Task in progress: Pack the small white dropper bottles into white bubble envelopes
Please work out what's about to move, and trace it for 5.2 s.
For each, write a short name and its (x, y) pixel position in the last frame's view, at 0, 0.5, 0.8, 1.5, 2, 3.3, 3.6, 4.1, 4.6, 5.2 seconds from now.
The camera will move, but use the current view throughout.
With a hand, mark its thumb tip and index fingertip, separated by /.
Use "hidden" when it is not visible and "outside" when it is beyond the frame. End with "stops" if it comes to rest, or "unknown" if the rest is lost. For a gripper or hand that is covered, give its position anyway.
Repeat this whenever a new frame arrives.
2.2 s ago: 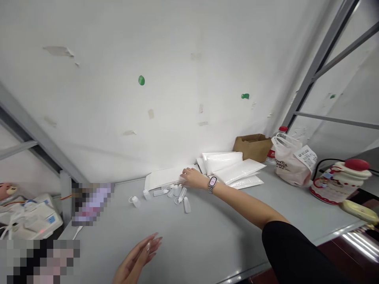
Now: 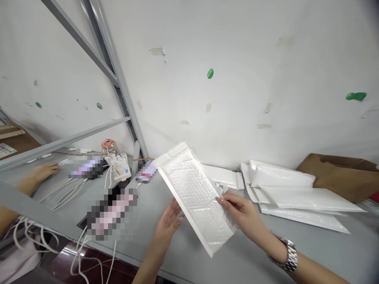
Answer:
white bubble envelope: (194, 197) (191, 228) (216, 240) (231, 234) (208, 234) (214, 237) (214, 239) (213, 241) (210, 241) (207, 237)
small white dropper bottle: hidden hidden hidden (215, 188) (218, 180) (213, 178) (209, 186) (206, 195) hidden hidden
left hand: (180, 213)/(178, 195) (171, 204)/(178, 200) (190, 218)/(186, 209) (206, 208)/(205, 208) (193, 198)/(195, 203) (201, 205)/(206, 203) (200, 205)/(205, 200) (198, 203)/(201, 201) (197, 202)/(200, 201) (195, 204)/(199, 204)
right hand: (220, 199)/(218, 208) (207, 217)/(211, 229) (222, 198)/(216, 199) (218, 192)/(215, 192) (220, 182)/(218, 178) (213, 185)/(213, 174) (210, 192)/(207, 180) (206, 198)/(205, 190) (207, 197)/(209, 205) (227, 185)/(226, 184)

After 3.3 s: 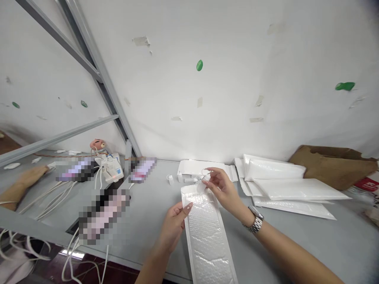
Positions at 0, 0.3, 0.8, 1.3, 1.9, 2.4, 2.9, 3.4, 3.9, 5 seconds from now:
small white dropper bottle: (205, 175) (201, 183) (198, 193) hidden hidden hidden hidden hidden hidden hidden
small white dropper bottle: hidden hidden hidden hidden (219, 180) (209, 175) (202, 186) (199, 188) hidden hidden
right hand: (206, 182)/(206, 170) (203, 189)/(199, 177) (198, 196)/(198, 188) (199, 194)/(202, 202) (221, 180)/(220, 179) (207, 180)/(207, 169) (201, 189)/(199, 184) (200, 188)/(198, 185) (204, 184)/(204, 191) (201, 192)/(197, 188)

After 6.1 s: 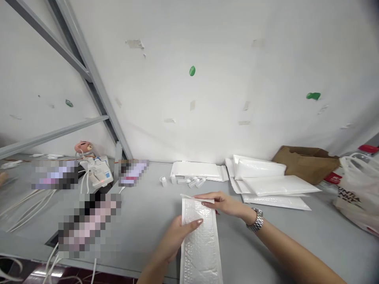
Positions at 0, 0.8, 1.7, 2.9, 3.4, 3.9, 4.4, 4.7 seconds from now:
white bubble envelope: (200, 241) (194, 204) (217, 240) (270, 179) stops
white bubble envelope: (199, 170) (199, 170) (199, 170) (199, 170) (199, 170) (197, 168) (199, 147) (204, 229)
left hand: (203, 219)/(206, 213) (198, 218)/(186, 178) (219, 234)/(216, 230) (182, 213)/(183, 209) (183, 214)/(186, 212) (174, 222)/(178, 219) (167, 215)/(169, 209) (160, 206)/(155, 195)
right hand: (204, 204)/(194, 200) (196, 226)/(193, 199) (227, 233)/(212, 198) (249, 179)/(244, 178) (231, 180)/(227, 178) (211, 173)/(206, 169) (217, 163)/(215, 168) (218, 217)/(226, 222)

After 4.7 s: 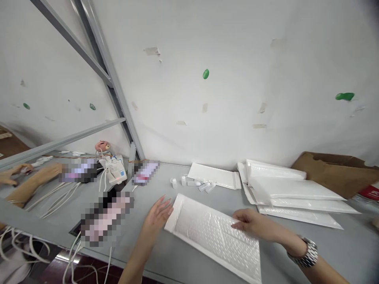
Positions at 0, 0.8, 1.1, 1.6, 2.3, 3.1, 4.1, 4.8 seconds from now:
white bubble envelope: (216, 237) (215, 244) (219, 246) (213, 247) (215, 248) (212, 248) (208, 239) (209, 245)
small white dropper bottle: (210, 188) (208, 189) (187, 183) (185, 198) (180, 208) hidden hidden hidden
small white dropper bottle: (184, 181) (184, 181) (184, 181) (184, 181) (184, 181) (184, 181) (175, 184) (174, 208)
left hand: (171, 207)/(166, 196) (181, 220)/(182, 209) (182, 214)/(184, 212) (180, 212)/(183, 210) (182, 210)/(185, 210) (176, 211)/(180, 207) (166, 213)/(170, 207) (169, 209)/(173, 205)
right hand: (230, 224)/(239, 231) (213, 189)/(210, 192) (189, 184)/(188, 177) (184, 203)/(183, 193) (179, 213)/(176, 207) (175, 221)/(183, 224) (176, 185)/(177, 186) (175, 210)/(171, 212)

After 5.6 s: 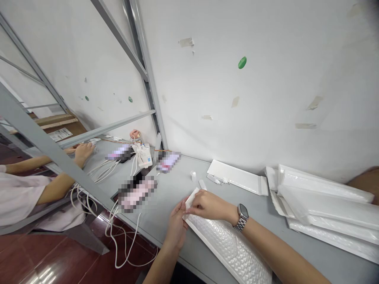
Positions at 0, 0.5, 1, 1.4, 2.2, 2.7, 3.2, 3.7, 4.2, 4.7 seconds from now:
white bubble envelope: (226, 243) (222, 236) (222, 241) (223, 246) (226, 241) (237, 245) (255, 260) outside (337, 194) (337, 194)
small white dropper bottle: (194, 176) (193, 175) (188, 193) hidden hidden hidden hidden hidden hidden hidden
left hand: (188, 199)/(190, 196) (181, 203)/(185, 198) (185, 201)/(187, 197) (186, 200)/(189, 197) (178, 193)/(197, 193) (199, 204)/(207, 202) (221, 223)/(216, 204) (195, 200)/(197, 197) (197, 201)/(199, 199) (192, 203)/(195, 202)
right hand: (185, 210)/(195, 217) (189, 175)/(190, 176) (186, 196)/(183, 188) (186, 211)/(195, 214) (207, 206)/(219, 212) (216, 207)/(227, 215) (223, 206)/(235, 218) outside (261, 190)/(255, 182) (244, 179)/(240, 176)

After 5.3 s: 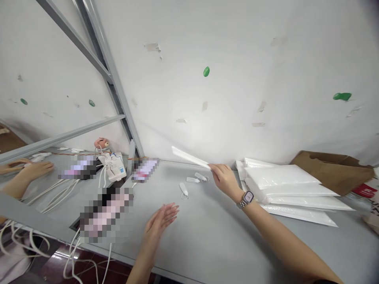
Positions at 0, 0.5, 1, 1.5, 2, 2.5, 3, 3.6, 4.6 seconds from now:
white bubble envelope: (198, 161) (177, 221) (193, 218) (193, 226) (193, 226) (192, 230) (195, 232) (186, 237) (183, 233)
small white dropper bottle: (201, 177) (201, 177) (200, 174) (213, 179) (208, 175) (202, 187) (197, 186) hidden hidden
small white dropper bottle: (192, 180) (192, 180) (192, 180) (192, 180) (192, 180) (192, 180) (192, 180) (192, 180) (190, 169)
left hand: (164, 204)/(173, 204) (135, 211)/(135, 200) (188, 225)/(187, 209) (202, 242)/(185, 204) (188, 209)/(177, 218) (192, 215)/(192, 212) (191, 209)/(198, 216) (183, 210)/(189, 220) (176, 205)/(180, 205)
right hand: (213, 170)/(207, 166) (190, 231)/(187, 224) (202, 176)/(200, 174) (210, 178)/(209, 175) (206, 175)/(207, 172) (199, 186)/(200, 189) (195, 184)/(193, 184) (182, 202)/(197, 208) (191, 167)/(189, 161)

